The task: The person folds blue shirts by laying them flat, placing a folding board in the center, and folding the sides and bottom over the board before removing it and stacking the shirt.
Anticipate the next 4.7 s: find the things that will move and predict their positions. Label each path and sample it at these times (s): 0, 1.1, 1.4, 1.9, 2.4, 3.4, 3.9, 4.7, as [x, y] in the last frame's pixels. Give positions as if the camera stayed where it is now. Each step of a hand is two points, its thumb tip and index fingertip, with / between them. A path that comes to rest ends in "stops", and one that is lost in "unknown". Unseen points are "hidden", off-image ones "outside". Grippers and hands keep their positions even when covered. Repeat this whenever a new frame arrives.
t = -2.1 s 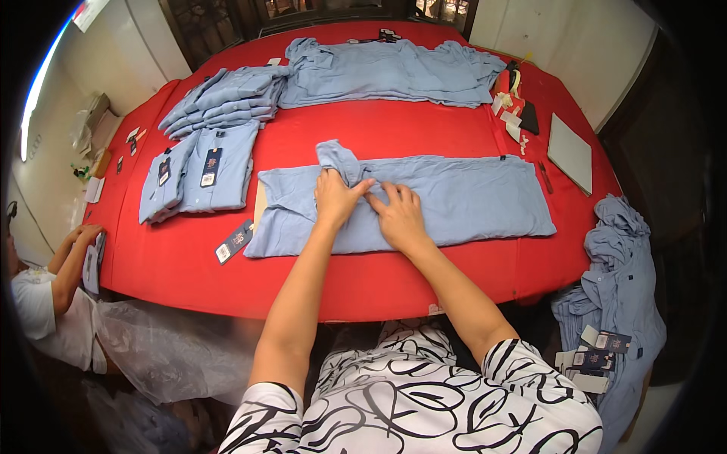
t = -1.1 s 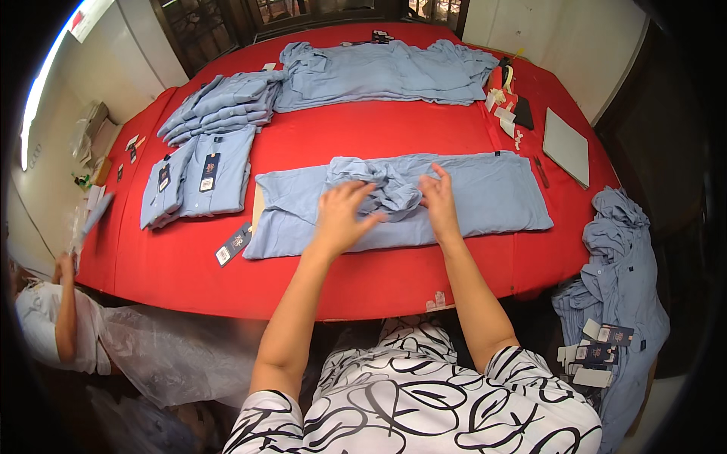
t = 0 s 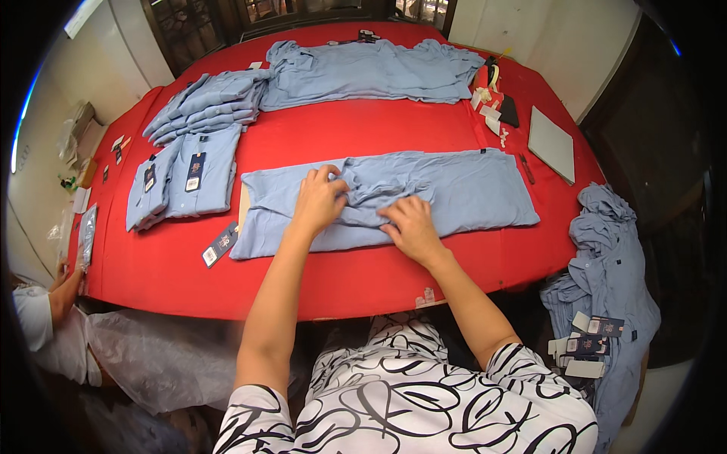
light blue shirt with hang tag: [384, 200] [387, 201] [392, 203] [350, 204] [348, 205] [354, 201] [332, 198] [345, 212]
left hand: [341, 202]/[344, 190] [338, 190]/[328, 169] [409, 214]/[406, 192] [400, 220]/[397, 193] [402, 206]/[399, 190] [427, 213]/[419, 188] [348, 161]/[350, 156] [294, 241]/[272, 222]
right hand: [390, 224]/[386, 214] [513, 204]/[532, 202] [523, 191]/[532, 187] [440, 188]/[438, 177] [445, 205]/[451, 193] [458, 201]/[466, 194] [421, 172]/[405, 161] [386, 171]/[400, 147]

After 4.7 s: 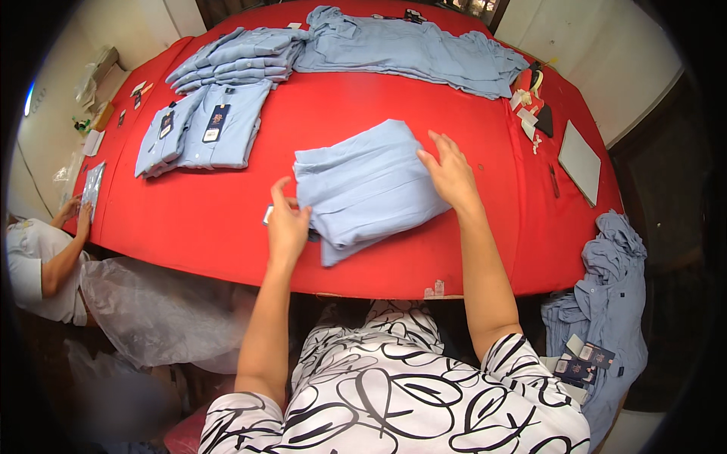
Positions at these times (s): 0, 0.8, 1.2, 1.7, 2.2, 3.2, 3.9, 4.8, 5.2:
light blue shirt with hang tag: [369, 187] [402, 196] [407, 199] [407, 199] [406, 205] [407, 211] [407, 214] stops
left hand: [310, 208]/[291, 185] [354, 224]/[342, 220] [347, 216]/[349, 235] [361, 231]/[351, 244] [361, 198]/[364, 209] [387, 204]/[385, 207] [375, 251]/[367, 262] [397, 283]/[391, 285] [378, 269]/[383, 280]
right hand: [418, 154]/[436, 132] [457, 220]/[464, 216] [470, 223]/[462, 227] [460, 213]/[463, 228] [460, 185]/[448, 191] [438, 195]/[436, 194] [458, 239]/[453, 243] [456, 249]/[456, 245] [452, 260]/[464, 241]

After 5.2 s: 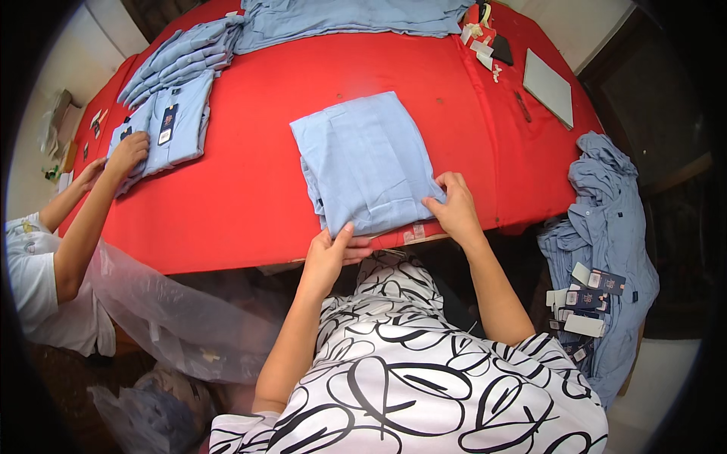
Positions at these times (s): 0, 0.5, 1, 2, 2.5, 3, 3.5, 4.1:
light blue shirt with hang tag: [366, 166] [366, 161] [362, 141] [363, 137] [362, 138] [362, 137] [362, 137] [357, 176]
left hand: [348, 223]/[357, 235] [338, 233]/[342, 244] [309, 115]/[295, 110] [368, 187]/[378, 156] [394, 200]/[407, 180] [356, 211]/[358, 188] [327, 211]/[329, 192] [290, 126]/[290, 122]
right hand: [427, 200]/[436, 178] [347, 216]/[345, 171] [335, 183]/[336, 142] [434, 145]/[438, 148] [438, 157]/[436, 147] [418, 167]/[440, 137] [428, 144]/[413, 129] [384, 105]/[384, 104]

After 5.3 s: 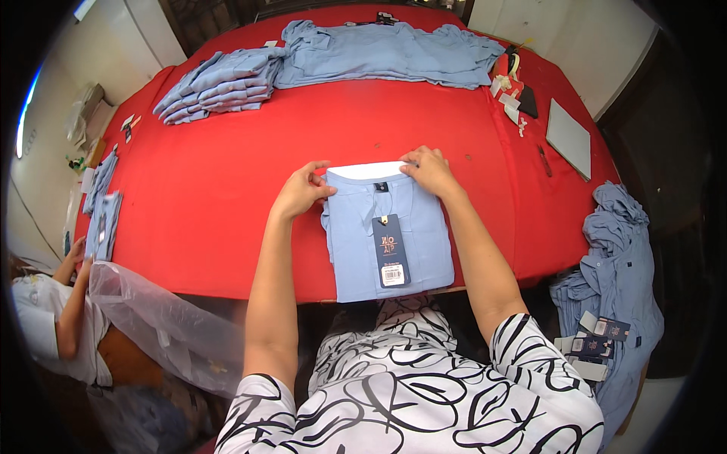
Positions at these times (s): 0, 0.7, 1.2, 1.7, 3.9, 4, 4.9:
light blue shirt with hang tag: [386, 235] [380, 232] [387, 236] [387, 234] [188, 152] stops
light blue shirt with hang tag: hidden hidden hidden hidden [375, 128] [378, 127] outside
cardboard folding board: [369, 171] [398, 169] [377, 173] [378, 171] [191, 120] stops
left hand: [335, 189]/[328, 167] [328, 177]/[320, 169] [337, 175]/[334, 173] [335, 188]/[322, 200] [323, 182]/[301, 166] [320, 186]/[296, 174] outside
right hand: [407, 164]/[406, 161] [343, 182]/[345, 170] [414, 168]/[413, 162] [432, 191]/[427, 178] unknown

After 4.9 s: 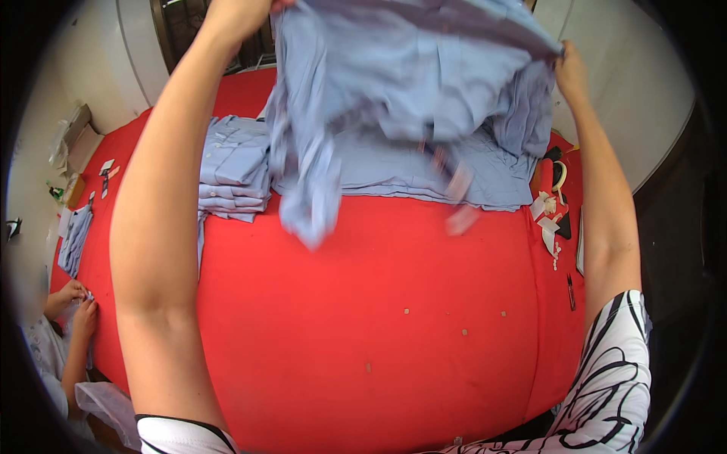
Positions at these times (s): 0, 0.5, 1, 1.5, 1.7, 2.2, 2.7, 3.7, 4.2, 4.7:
light blue shirt with hang tag: [403, 79] [409, 149] [418, 251] outside outside outside outside [404, 408] [441, 451] outside
left hand: outside [310, 188]/[312, 185] [280, 289]/[276, 281] unknown
right hand: [556, 58]/[556, 46] [495, 193]/[498, 190] [542, 293]/[544, 291] [461, 361]/[476, 339] [461, 360]/[474, 338] [464, 361]/[477, 341] [464, 361]/[478, 342] [451, 307]/[456, 291] [424, 417]/[412, 410] [686, 257]/[682, 233]

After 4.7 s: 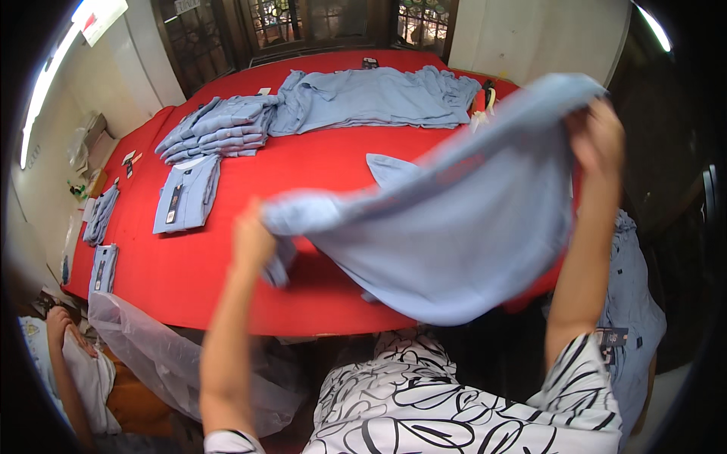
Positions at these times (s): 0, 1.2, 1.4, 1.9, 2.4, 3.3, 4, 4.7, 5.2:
light blue shirt with hang tag: [443, 221] [367, 235] [369, 236] [358, 231] [392, 234] [392, 234] [392, 234] [380, 239] [372, 254]
cardboard folding board: [556, 165] [556, 165] [556, 165] [556, 165] [582, 170] [298, 223] [288, 235] [289, 230] [291, 248]
left hand: [264, 221]/[268, 210] [285, 275]/[272, 255] [259, 275]/[242, 261] [266, 171]/[252, 164] [285, 152]/[285, 138] [247, 257]/[237, 241] [295, 254]/[278, 237] [304, 247]/[276, 228] [298, 255]/[278, 238]
right hand: [589, 91]/[579, 78] [486, 255]/[489, 236] [483, 255]/[492, 240] [424, 149]/[428, 138] [558, 174]/[575, 172] [343, 185]/[336, 180] [335, 189]/[325, 187] [314, 151]/[312, 143] [266, 235]/[264, 214]

